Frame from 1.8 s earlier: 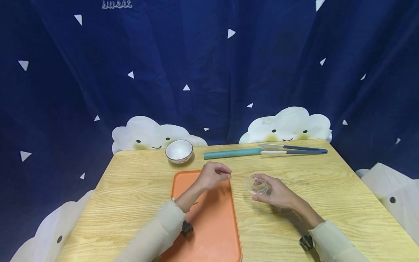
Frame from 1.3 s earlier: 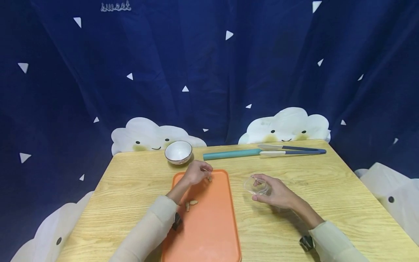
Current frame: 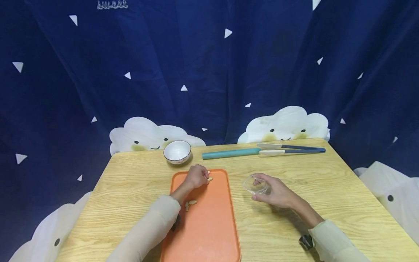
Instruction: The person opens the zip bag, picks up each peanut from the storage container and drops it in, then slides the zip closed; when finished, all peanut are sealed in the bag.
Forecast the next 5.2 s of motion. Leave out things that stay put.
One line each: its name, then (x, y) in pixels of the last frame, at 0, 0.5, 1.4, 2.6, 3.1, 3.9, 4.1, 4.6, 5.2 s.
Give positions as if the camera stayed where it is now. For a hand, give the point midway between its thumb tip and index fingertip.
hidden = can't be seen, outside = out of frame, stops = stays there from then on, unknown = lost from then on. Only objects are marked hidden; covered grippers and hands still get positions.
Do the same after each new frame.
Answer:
peanut in shell: (210, 179) (215, 178) (239, 177) hidden hidden hidden hidden hidden hidden
peanut in shell: (208, 172) (208, 172) (208, 172) (208, 172) (208, 172) (209, 175) (209, 175) (210, 178) (219, 172)
left hand: (210, 181) (215, 179) (239, 176) (219, 168) (207, 169) (209, 174) (210, 176) (211, 179) (221, 173)

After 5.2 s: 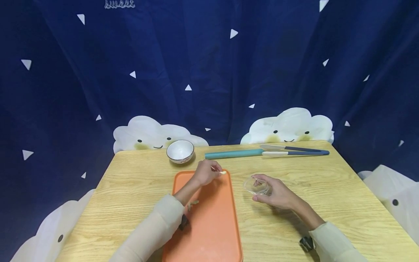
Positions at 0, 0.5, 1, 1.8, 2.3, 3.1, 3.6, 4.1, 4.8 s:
peanut in shell: (223, 172) (241, 176) (254, 182) hidden hidden hidden hidden hidden hidden
peanut in shell: (195, 202) (195, 202) (195, 202) (195, 202) (195, 202) (196, 200) (200, 194) (217, 190) (250, 183)
left hand: (224, 174) (242, 176) (254, 181) (219, 182) (202, 193) (198, 201) (203, 194) (220, 189) (250, 183)

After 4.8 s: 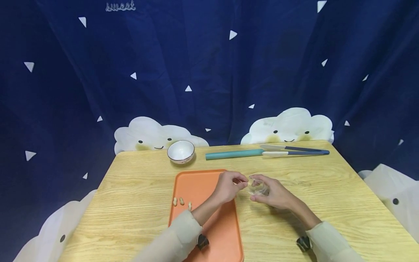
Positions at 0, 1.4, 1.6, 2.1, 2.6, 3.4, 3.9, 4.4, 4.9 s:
peanut in shell: (190, 207) (190, 207) (190, 207) hidden hidden (198, 200) (220, 189) (238, 180) (252, 182)
left hand: (250, 183) (199, 192) (195, 198) (192, 205) (193, 211) (201, 199) (223, 188) (239, 179) (251, 184)

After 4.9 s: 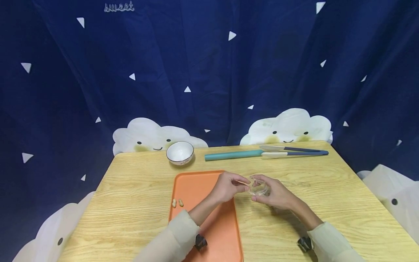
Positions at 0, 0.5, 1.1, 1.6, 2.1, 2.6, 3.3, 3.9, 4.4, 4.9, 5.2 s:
peanut in shell: (181, 202) (181, 202) (181, 202) (181, 202) (181, 202) (184, 203) (189, 203) (198, 189) (219, 174) (244, 181) (253, 184)
left hand: (251, 185) (239, 185) (207, 186) (189, 192) (183, 197) (186, 201) (191, 204) (201, 189) (222, 174) (245, 181) (250, 182)

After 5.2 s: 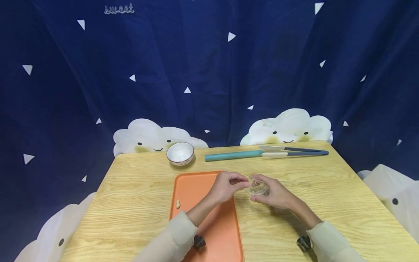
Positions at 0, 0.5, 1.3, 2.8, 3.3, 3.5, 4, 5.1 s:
peanut in shell: (178, 204) (178, 204) (178, 204) hidden (199, 192) (209, 187) (239, 182) hidden
left hand: (250, 182) (230, 182) (188, 195) (181, 207) (200, 192) (211, 187) (239, 184) (255, 194)

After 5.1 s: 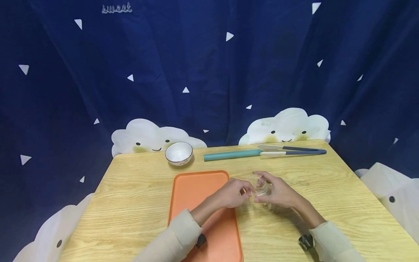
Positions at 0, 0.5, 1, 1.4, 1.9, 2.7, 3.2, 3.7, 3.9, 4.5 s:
left hand: (253, 193) (253, 191) (250, 185) (253, 175) (250, 179) (252, 179) (257, 181) (259, 182) (258, 182) (251, 182)
right hand: (255, 185) (264, 180) (271, 181) (272, 174) (271, 179) (265, 177) (262, 181) (262, 182) (264, 182) (272, 182)

